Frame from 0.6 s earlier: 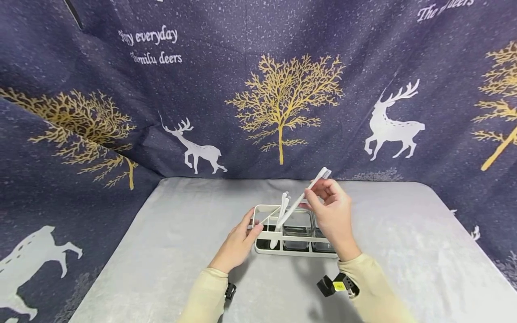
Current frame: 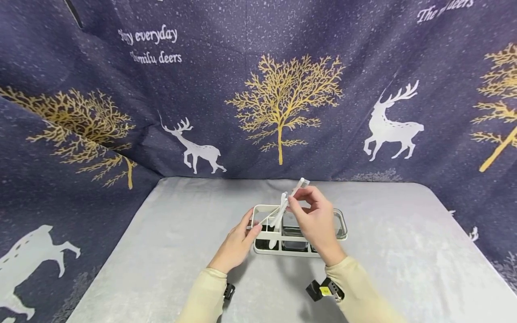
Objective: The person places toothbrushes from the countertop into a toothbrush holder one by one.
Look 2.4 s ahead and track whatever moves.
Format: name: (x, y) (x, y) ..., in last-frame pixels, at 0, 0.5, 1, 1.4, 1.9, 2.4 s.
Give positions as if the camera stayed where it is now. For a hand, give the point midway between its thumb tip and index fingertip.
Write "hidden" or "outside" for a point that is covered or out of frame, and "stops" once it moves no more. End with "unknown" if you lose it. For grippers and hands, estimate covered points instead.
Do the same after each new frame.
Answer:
white toothbrush: (286, 204) (279, 210) (273, 220) (270, 224) stops
right hand: (291, 198) (281, 204) (273, 210) (269, 214) stops

